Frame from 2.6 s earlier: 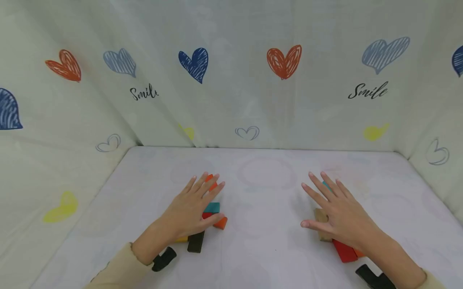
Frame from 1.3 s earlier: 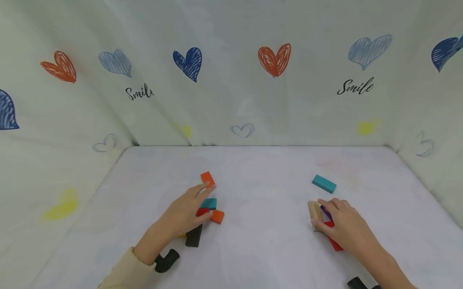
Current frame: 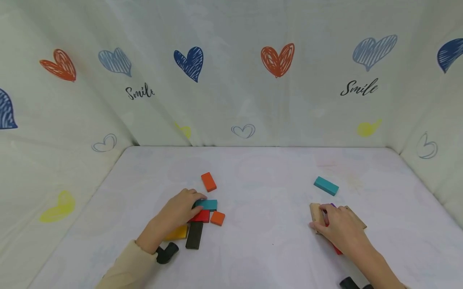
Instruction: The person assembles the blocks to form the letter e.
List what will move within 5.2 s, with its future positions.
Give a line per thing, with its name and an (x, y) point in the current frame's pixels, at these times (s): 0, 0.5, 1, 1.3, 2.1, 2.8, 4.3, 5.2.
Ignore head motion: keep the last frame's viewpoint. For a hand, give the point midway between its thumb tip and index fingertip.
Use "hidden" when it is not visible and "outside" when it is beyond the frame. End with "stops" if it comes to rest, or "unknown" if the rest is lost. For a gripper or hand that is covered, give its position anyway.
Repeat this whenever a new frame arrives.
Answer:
teal rectangular block: (206, 205) (206, 206) (205, 205) (206, 204) (221, 202) (239, 200) stops
light wooden block: (317, 217) (316, 217) (313, 215) (311, 212) (294, 202) (269, 202) stops
red rectangular block: (200, 216) (196, 225) (190, 221) stops
dark olive block: (194, 235) (190, 245) (191, 244) (191, 244) (191, 244) hidden hidden hidden
left hand: (200, 207) (201, 210) (201, 209) (202, 208) (218, 206) (237, 203) stops
right hand: (316, 220) (317, 220) (315, 218) (314, 216) (297, 206) (268, 204) stops

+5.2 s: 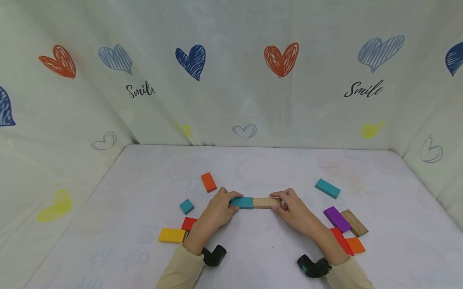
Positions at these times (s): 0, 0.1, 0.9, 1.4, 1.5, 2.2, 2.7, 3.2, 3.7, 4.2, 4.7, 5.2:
small orange square block: (356, 245) (356, 245) (356, 245) (356, 245) (356, 245) (356, 245) (356, 245) (356, 245) (357, 246) (349, 228) (321, 213) (299, 206)
right hand: (270, 203) (271, 203) (316, 201) (333, 212) (333, 213) (334, 217) (340, 217) (352, 245) (354, 251) (347, 234) (318, 218) (296, 211)

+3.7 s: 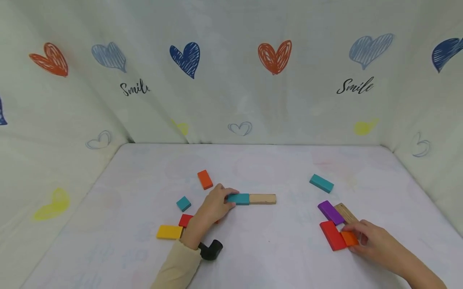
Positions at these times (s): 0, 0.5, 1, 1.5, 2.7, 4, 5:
small orange square block: (349, 238) (341, 221) (315, 207) (293, 201) (282, 199) stops
right hand: (346, 243) (339, 227) (312, 212) (290, 205) (280, 200) (283, 197) (323, 189)

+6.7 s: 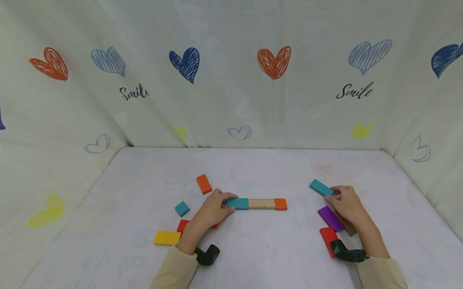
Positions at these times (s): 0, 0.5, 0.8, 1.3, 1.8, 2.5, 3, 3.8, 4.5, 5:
teal rectangular block: (321, 189) (323, 190) (323, 189) (323, 188) (308, 187) (290, 191) (290, 189) (284, 186) stops
right hand: (330, 195) (332, 195) (333, 196) (332, 194) (316, 195) (296, 199) (294, 199) (291, 191) (289, 192) (291, 196)

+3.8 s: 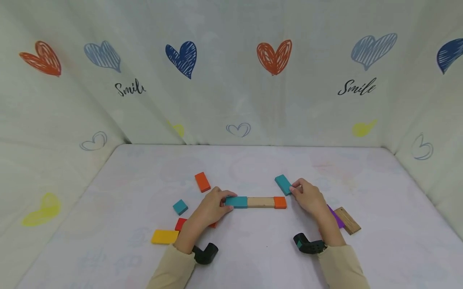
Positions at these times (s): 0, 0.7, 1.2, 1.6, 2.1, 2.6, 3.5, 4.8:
purple block: (336, 218) (336, 218) (336, 218) (336, 218) (336, 218) (336, 218) (332, 218) (316, 193)
right hand: (291, 190) (288, 190) (291, 194) (290, 195) (296, 191) (314, 198) (321, 212) (311, 184)

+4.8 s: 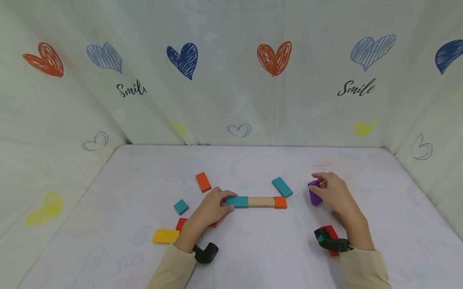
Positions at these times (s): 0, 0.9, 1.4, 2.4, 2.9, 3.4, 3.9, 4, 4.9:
purple block: (315, 193) (303, 185) (275, 172) (255, 176) (262, 174) stops
right hand: (311, 184) (302, 176) (272, 165) (254, 178) (263, 176) stops

